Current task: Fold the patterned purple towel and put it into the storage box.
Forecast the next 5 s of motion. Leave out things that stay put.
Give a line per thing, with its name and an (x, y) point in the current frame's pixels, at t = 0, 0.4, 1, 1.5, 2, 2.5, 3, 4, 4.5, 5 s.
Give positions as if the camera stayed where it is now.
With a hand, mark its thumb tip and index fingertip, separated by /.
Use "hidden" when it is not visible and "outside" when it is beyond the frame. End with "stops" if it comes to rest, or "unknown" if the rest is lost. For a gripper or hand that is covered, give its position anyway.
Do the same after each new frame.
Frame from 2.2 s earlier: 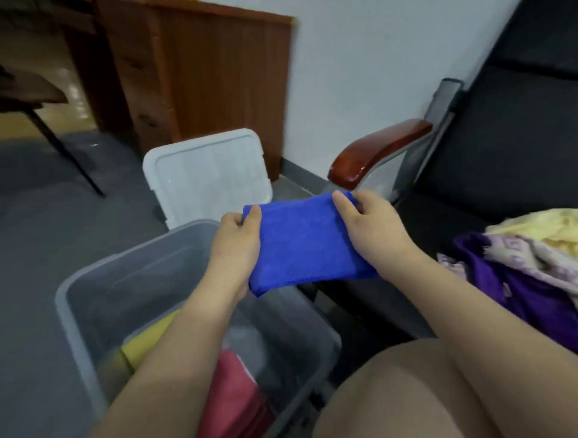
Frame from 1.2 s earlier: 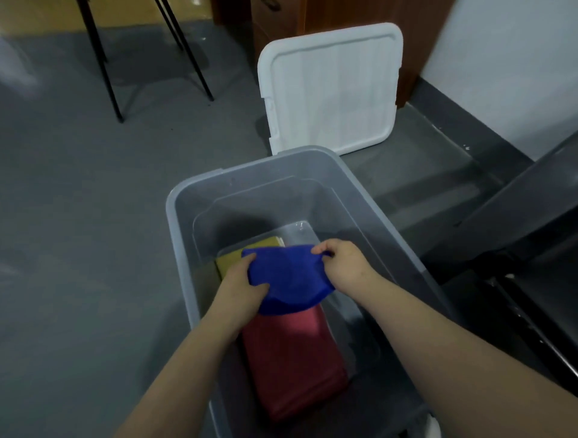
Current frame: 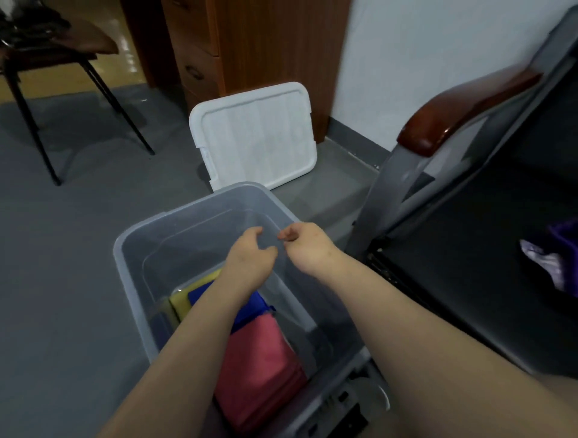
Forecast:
patterned purple and cream towel: (545, 259) (545, 259) outside outside outside outside outside outside outside outside
left hand: (274, 244)/(262, 224) (452, 203)/(458, 192) outside outside outside outside outside outside unknown
right hand: (290, 244)/(278, 236) (460, 213)/(442, 210) outside outside outside outside outside unknown

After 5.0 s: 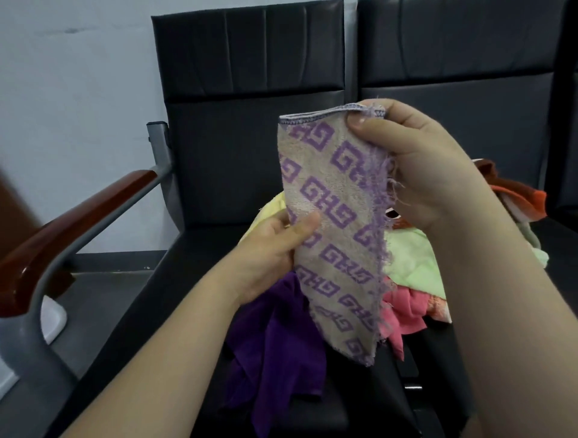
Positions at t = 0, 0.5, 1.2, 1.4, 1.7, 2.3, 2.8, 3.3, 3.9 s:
patterned purple and cream towel: (336, 226) (355, 272) (305, 274) (304, 240) (293, 235) (294, 251) (312, 248) (312, 256) (263, 238)
left hand: (317, 216)/(328, 211) (331, 227)/(348, 229) (274, 222)/(279, 222) (265, 219)/(283, 211) (251, 221)/(268, 229) (247, 209)/(273, 210) (263, 203)/(271, 186) (288, 215)/(303, 228) (231, 201)/(241, 221)
right hand: (349, 127)/(353, 120) (373, 156)/(360, 168) (314, 230)/(302, 224) (318, 217)/(305, 204) (339, 226)/(320, 232) (326, 211)/(308, 210) (321, 205)/(317, 184) (336, 217)/(332, 215) (287, 208)/(286, 224)

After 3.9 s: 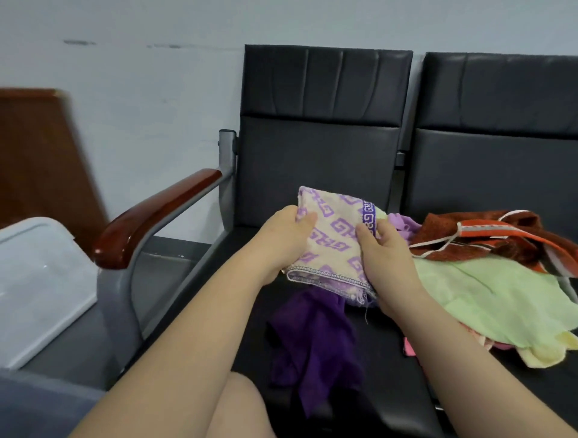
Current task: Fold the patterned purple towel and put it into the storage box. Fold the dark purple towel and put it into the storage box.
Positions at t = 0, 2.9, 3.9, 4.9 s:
dark purple towel: (316, 343) (316, 343) (337, 321) (325, 312)
left hand: (313, 209)/(315, 227) (237, 276)/(232, 253) (311, 292)/(305, 289) (296, 284)/(283, 273)
right hand: (357, 223)/(354, 236) (233, 270)/(227, 270) (345, 269)/(355, 270) (350, 314)/(352, 294)

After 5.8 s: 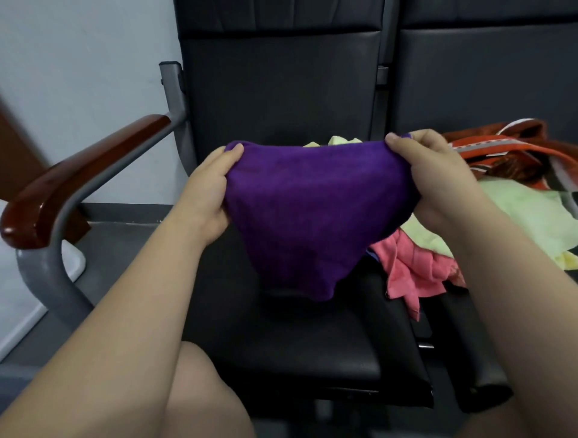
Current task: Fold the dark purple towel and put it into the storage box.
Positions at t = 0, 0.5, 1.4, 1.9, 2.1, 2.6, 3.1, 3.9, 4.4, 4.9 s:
dark purple towel: (316, 212) (301, 291) (308, 195) (298, 220) (302, 215) (310, 204) (314, 205) (334, 213) (328, 254) (346, 260)
left hand: (244, 150)/(253, 150) (265, 259)/(255, 233) (229, 158)/(224, 130) (223, 150)/(223, 121) (218, 152)/(217, 131) (211, 153)/(210, 141) (195, 156)/(198, 159) (171, 126)/(182, 142) (255, 179)/(260, 192) (325, 181)/(337, 189)
right hand: (386, 135)/(398, 145) (349, 269)/(360, 230) (400, 170)/(405, 140) (367, 226)/(369, 223) (375, 207)/(371, 200) (398, 190)/(391, 155) (417, 170)/(411, 142) (476, 104)/(443, 135) (372, 160)/(365, 181) (326, 169)/(323, 194)

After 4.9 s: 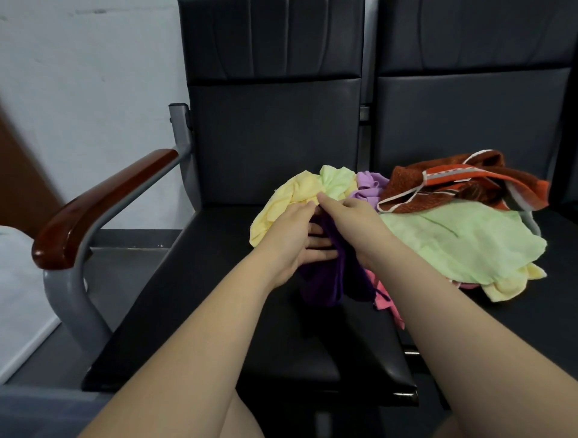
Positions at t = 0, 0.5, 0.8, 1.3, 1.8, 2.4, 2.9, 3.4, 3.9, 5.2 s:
dark purple towel: (332, 269) (329, 228) (328, 234) (329, 268) (333, 236) (326, 218) (284, 189) (12, 270) outside outside
left hand: (315, 205)/(326, 211) (313, 210)/(280, 193) (297, 205)/(298, 203) (314, 193)/(309, 192) (310, 211)/(314, 215) (282, 212)/(275, 204) (236, 150)/(234, 144) (34, 202)/(43, 186) outside outside
right hand: (316, 196)/(314, 216) (335, 187)/(320, 187) (352, 190)/(350, 187) (311, 217)/(311, 217) (336, 180)/(330, 185) (353, 174)/(346, 180) (356, 147)/(346, 146) (184, 160)/(180, 166) outside outside

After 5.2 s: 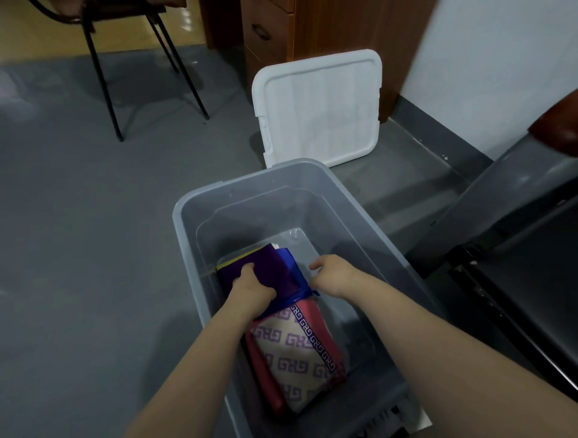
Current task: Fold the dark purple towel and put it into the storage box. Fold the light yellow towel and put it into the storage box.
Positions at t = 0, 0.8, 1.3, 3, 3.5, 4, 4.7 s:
dark purple towel: (260, 274) (303, 296) hidden hidden hidden hidden hidden
left hand: (272, 291)/(250, 260) outside outside unknown
right hand: (318, 283)/(315, 273) outside outside unknown

